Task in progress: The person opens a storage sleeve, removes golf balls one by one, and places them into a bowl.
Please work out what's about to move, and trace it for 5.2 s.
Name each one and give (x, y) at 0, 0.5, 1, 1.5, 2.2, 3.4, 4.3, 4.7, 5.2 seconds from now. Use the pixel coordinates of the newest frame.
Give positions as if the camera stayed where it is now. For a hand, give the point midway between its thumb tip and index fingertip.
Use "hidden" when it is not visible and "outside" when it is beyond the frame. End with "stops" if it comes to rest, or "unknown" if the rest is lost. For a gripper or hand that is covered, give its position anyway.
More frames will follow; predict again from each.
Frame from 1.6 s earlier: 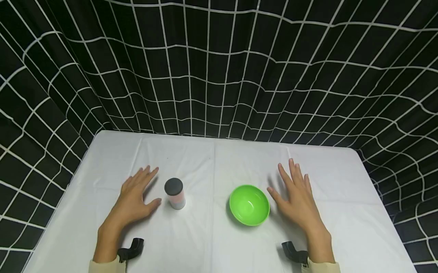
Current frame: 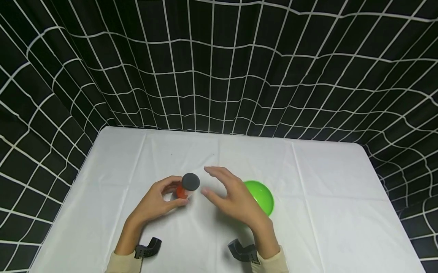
clear plastic tube: (184, 190) (193, 184) (190, 187) (189, 186) (189, 187) (167, 175) (173, 178) (174, 178) (177, 180)
dark gray round lid: (191, 181) (214, 185) (211, 192) (210, 188) (211, 188) (186, 213) (189, 220) stops
orange golf ball: (186, 187) (204, 184) (201, 189) (200, 186) (200, 187) (178, 172) (185, 175) (185, 176) (188, 178)
orange golf ball: (181, 192) (191, 184) (188, 186) (186, 185) (187, 187) (164, 177) (170, 179) stops
blue golf ball: hidden (179, 186) hidden hidden hidden (152, 182) (158, 184) stops
left hand: (200, 186) (208, 182) (206, 183) (203, 182) (203, 184) (183, 174) (189, 175) (189, 175) (192, 177)
right hand: (215, 176) (218, 181) (217, 188) (215, 185) (217, 185) (196, 206) (201, 213) (200, 207) (217, 181)

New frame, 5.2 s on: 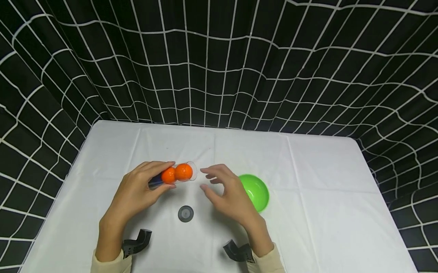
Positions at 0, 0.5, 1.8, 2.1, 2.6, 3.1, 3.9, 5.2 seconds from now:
clear plastic tube: (172, 174) (176, 176) (177, 169) (177, 168) (177, 169) (180, 169) stops
orange golf ball: (183, 172) (188, 176) (190, 172) (196, 173) (203, 174) (238, 178) (247, 189) (251, 194)
orange golf ball: (169, 175) (171, 175) (174, 168) (179, 169) stops
blue golf ball: (157, 180) (159, 179) hidden hidden hidden hidden hidden (167, 167)
right hand: (213, 176) (215, 174) (211, 173) (211, 172) (217, 171) (245, 175) (253, 186) (239, 175)

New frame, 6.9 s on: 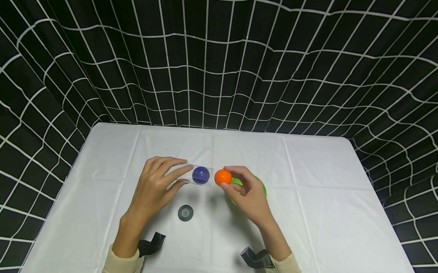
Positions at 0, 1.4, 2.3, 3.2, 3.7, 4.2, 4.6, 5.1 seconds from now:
orange golf ball: (223, 178) (242, 186) (248, 188) stops
blue golf ball: (201, 175) (172, 168) (173, 168) (174, 171) (188, 173) (208, 179) (213, 180) (222, 180)
right hand: (231, 175) (246, 182) (249, 175) (235, 177) (230, 177) (229, 178) (228, 178) (232, 178)

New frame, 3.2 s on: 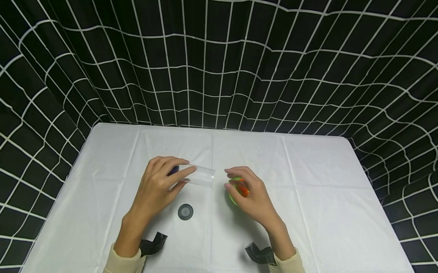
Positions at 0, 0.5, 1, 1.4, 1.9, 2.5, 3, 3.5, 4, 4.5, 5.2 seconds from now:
clear plastic tube: (191, 174) (192, 174) (192, 175) (192, 175) (187, 172) (182, 170) (180, 168) stops
blue golf ball: (174, 170) (187, 172) (208, 178) (212, 179) (222, 179) (237, 175) (241, 175) (239, 183) (239, 187) (239, 189) (238, 192)
left hand: (203, 170) (202, 170) (204, 171) (202, 170) (199, 168) (195, 167) (192, 167) (192, 168) (189, 167) (194, 168) (193, 167)
right hand: (234, 175) (229, 176) (229, 176) (228, 177) (231, 176) (244, 174) (247, 174) (245, 181) (244, 183) (245, 186) (251, 179)

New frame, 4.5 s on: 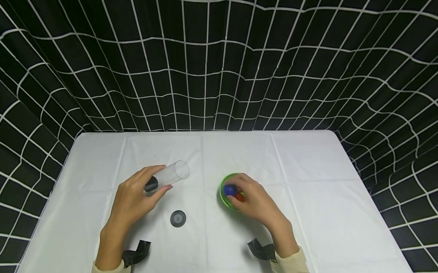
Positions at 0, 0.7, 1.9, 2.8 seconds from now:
clear plastic tube: (167, 176) (165, 175) (167, 180) (162, 185)
left hand: (182, 173) (181, 172) (184, 178) (179, 181)
right hand: (235, 186) (241, 179) (260, 170) (262, 169)

